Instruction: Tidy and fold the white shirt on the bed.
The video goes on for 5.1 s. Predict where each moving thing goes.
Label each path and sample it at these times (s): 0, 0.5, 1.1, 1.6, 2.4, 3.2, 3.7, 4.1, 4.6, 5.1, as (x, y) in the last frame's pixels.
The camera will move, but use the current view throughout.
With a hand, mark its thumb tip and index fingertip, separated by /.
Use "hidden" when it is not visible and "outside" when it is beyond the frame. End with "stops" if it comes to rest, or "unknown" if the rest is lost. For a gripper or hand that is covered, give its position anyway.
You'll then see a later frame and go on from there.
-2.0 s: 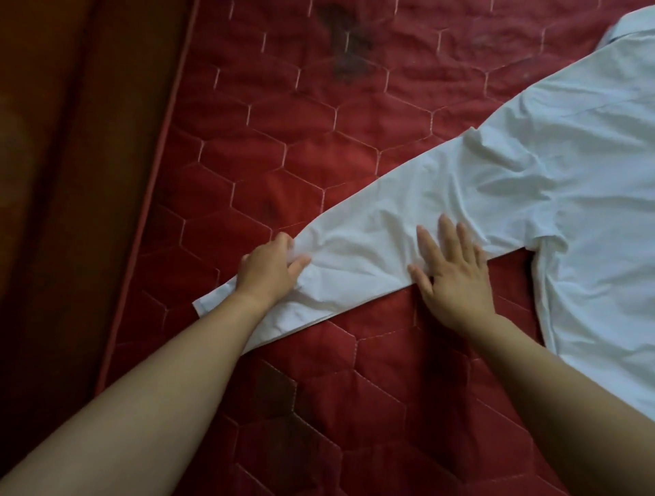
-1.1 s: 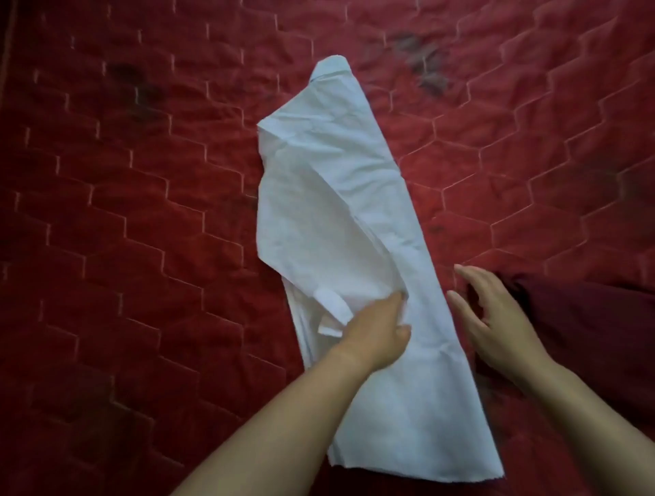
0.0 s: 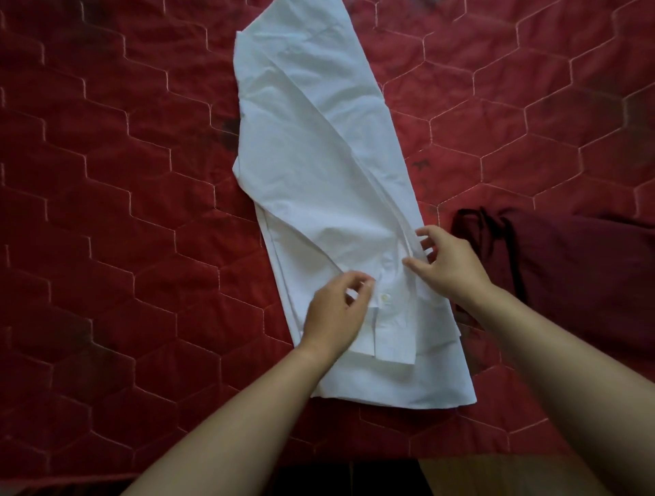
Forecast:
white long-sleeved shirt: (333, 205) (331, 202) (340, 206) (336, 206) (329, 158) (334, 167) (337, 170) (325, 68) (326, 89) (332, 167)
left hand: (370, 281)/(374, 281) (358, 257)/(353, 220) (354, 275)/(349, 247) (318, 247)/(309, 218) (293, 55)/(284, 20) (333, 233)/(326, 196) (305, 284)/(302, 244) (235, 93)/(244, 91) (289, 164)/(262, 125) (289, 217)/(266, 169)
right hand: (403, 258)/(410, 238) (402, 295)/(429, 259) (429, 301)/(437, 293) (385, 279)/(402, 255) (336, 116)/(347, 86) (389, 263)/(401, 233) (408, 290)/(434, 242) (454, 7)/(439, 29) (376, 145)/(403, 112) (373, 193)/(409, 139)

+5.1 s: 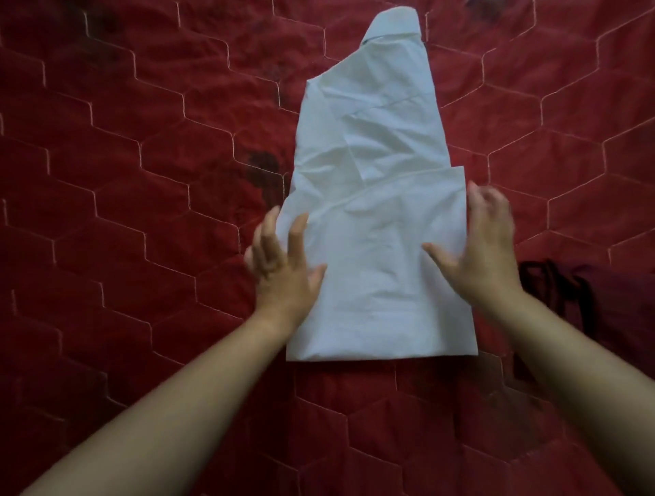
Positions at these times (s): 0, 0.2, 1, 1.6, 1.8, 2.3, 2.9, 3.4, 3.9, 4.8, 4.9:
white long-sleeved shirt: (377, 215) (371, 213) (357, 163) (354, 166) (357, 172) (366, 221) (373, 254) (380, 260) (510, 299) outside outside
left hand: (324, 268)/(300, 216) (339, 232)/(326, 190) (293, 65)/outside (343, 237)/(345, 201) (327, 286)/(326, 251) (322, 329)/(319, 323) (291, 232)/(256, 203) (340, 250)/(307, 217) (478, 281)/(460, 228) (652, 334)/(636, 293) (641, 333)/(616, 291)
right hand: (424, 245)/(470, 185) (390, 231)/(396, 173) (400, 30)/outside (392, 233)/(390, 196) (397, 289)/(395, 253) (424, 310)/(424, 303) (422, 191)/(443, 147) (421, 234)/(452, 191) (600, 283)/(639, 244) outside outside

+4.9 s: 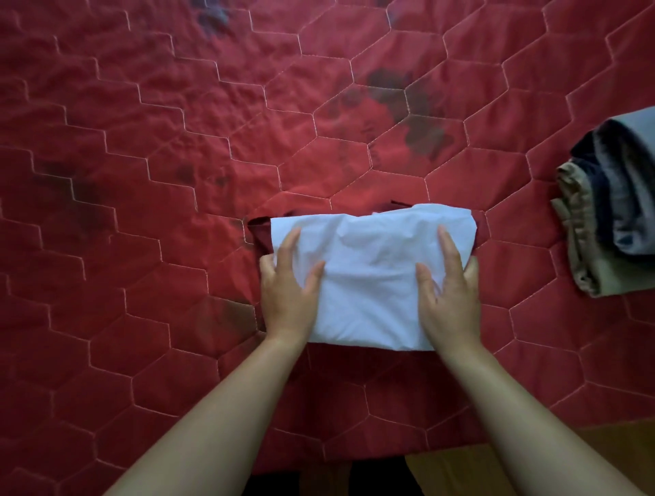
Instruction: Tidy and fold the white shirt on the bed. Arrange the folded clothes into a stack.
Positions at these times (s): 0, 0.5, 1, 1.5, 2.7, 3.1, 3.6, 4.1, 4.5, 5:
white long-sleeved shirt: (372, 278) (368, 277) (326, 292) outside outside outside outside outside hidden hidden
left hand: (322, 261)/(295, 229) (329, 246)/(288, 222) (247, 259)/(203, 234) outside outside unknown
right hand: (420, 264)/(443, 224) (392, 258)/(437, 218) (354, 266)/(391, 210) outside outside unknown

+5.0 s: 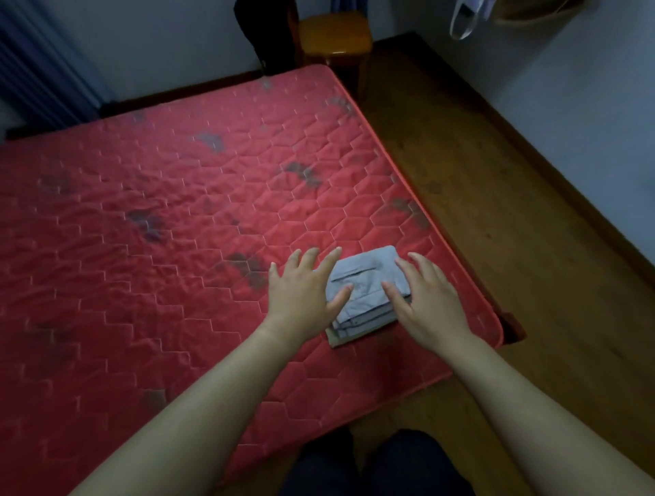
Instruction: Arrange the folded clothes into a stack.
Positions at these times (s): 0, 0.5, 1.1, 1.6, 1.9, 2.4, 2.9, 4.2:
stack of folded trousers, grey pair on top: (366, 291) (366, 291) (362, 296) (361, 298) (360, 299) (360, 299) (350, 300) outside
left hand: (350, 283)/(336, 243) (341, 269)/(323, 254) (339, 284)/(317, 272) (337, 283)/(317, 269) (338, 283)/(316, 269) (336, 281)/(314, 272) (314, 288)/(281, 283) unknown
right hand: (386, 282)/(396, 257) (375, 266)/(378, 250) (374, 276)/(383, 253) (371, 278)/(381, 250) (372, 278)/(381, 251) (373, 279)/(382, 251) (364, 271)/(363, 234) outside

